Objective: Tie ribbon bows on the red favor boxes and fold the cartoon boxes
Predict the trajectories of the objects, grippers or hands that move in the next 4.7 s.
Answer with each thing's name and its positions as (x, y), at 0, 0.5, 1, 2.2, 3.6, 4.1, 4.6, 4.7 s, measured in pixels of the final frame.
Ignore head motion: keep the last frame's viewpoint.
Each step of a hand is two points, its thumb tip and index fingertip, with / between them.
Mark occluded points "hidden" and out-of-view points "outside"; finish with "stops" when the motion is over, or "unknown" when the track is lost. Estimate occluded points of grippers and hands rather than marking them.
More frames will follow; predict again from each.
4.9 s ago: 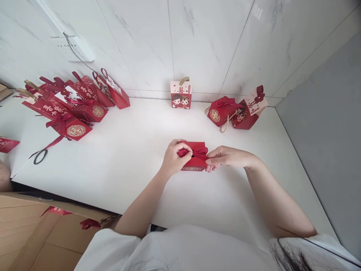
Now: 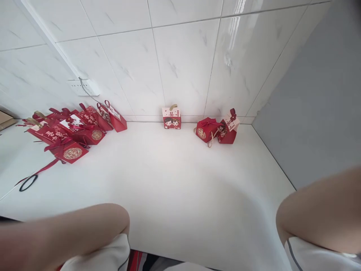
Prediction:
red favor box with bow and gold cord handles: (206, 130) (206, 130) (204, 131) (179, 171) (180, 168) stops

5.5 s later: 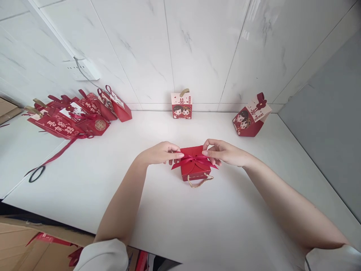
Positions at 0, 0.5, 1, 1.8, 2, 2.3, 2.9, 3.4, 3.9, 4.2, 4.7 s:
red favor box with bow and gold cord handles: (195, 163) (195, 164) (195, 163) (194, 156) (193, 154) (190, 156) (190, 156) (189, 156) (190, 157) stops
left hand: (186, 156)/(179, 163) (184, 156)/(179, 161) (183, 154)/(178, 160) (181, 146)/(173, 152) (179, 149)/(172, 154) (175, 152)/(172, 156) (184, 149)/(185, 148) (184, 149)/(184, 149) (186, 138)/(190, 144) (194, 151)/(191, 144) (191, 164)/(186, 132)
right hand: (204, 152)/(207, 155) (208, 145)/(212, 156) (207, 154)/(216, 161) (208, 145)/(213, 156) (209, 146)/(216, 156) (207, 146)/(212, 153) (195, 163)/(184, 156) (199, 174)/(186, 177) (199, 179)/(184, 177) (200, 178)/(184, 175) (208, 148)/(208, 146)

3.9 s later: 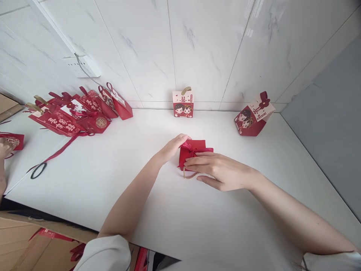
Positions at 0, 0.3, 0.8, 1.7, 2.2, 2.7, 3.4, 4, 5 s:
left hand: (188, 136)/(192, 142) (195, 150)/(193, 143) (193, 163)/(188, 130) (197, 154)/(196, 152) (197, 155)/(194, 153) (197, 154)/(192, 153) (195, 155)/(189, 154) (191, 158)/(189, 156) (196, 158)/(190, 158)
right hand: (201, 178)/(186, 176) (201, 176)/(185, 173) (210, 147)/(210, 145) (207, 146)/(209, 154) (208, 141)/(211, 152) (195, 168)/(199, 171) (187, 170)/(177, 169) (189, 166)/(185, 166) (188, 172)/(186, 172)

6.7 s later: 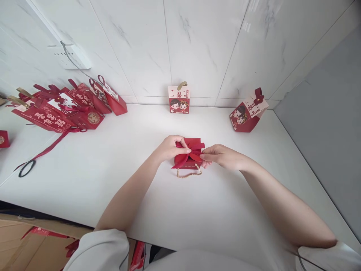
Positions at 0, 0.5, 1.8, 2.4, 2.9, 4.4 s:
red favor box with bow and gold cord handles: (188, 154) (188, 154) (188, 153) (187, 152) (189, 151) (196, 144)
left hand: (192, 150)/(186, 150) (185, 145)/(183, 142) (177, 145)/(171, 154) (179, 146)/(170, 150) (169, 147)/(167, 154) unknown
right hand: (201, 156)/(204, 168) (210, 143)/(210, 151) (201, 143)/(208, 153) (203, 142)/(209, 152) (205, 140)/(210, 150) (206, 157)/(202, 131)

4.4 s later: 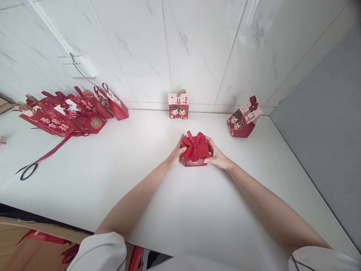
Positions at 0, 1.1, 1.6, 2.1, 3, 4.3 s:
red favor box with bow and gold cord handles: (195, 149) (190, 146) (192, 142) (194, 141) (192, 144) (192, 146)
right hand: (204, 162)/(200, 137) (203, 150)/(202, 131) (201, 146)/(200, 131) (205, 144)/(203, 130) (205, 150)/(202, 135) (204, 150)/(197, 139)

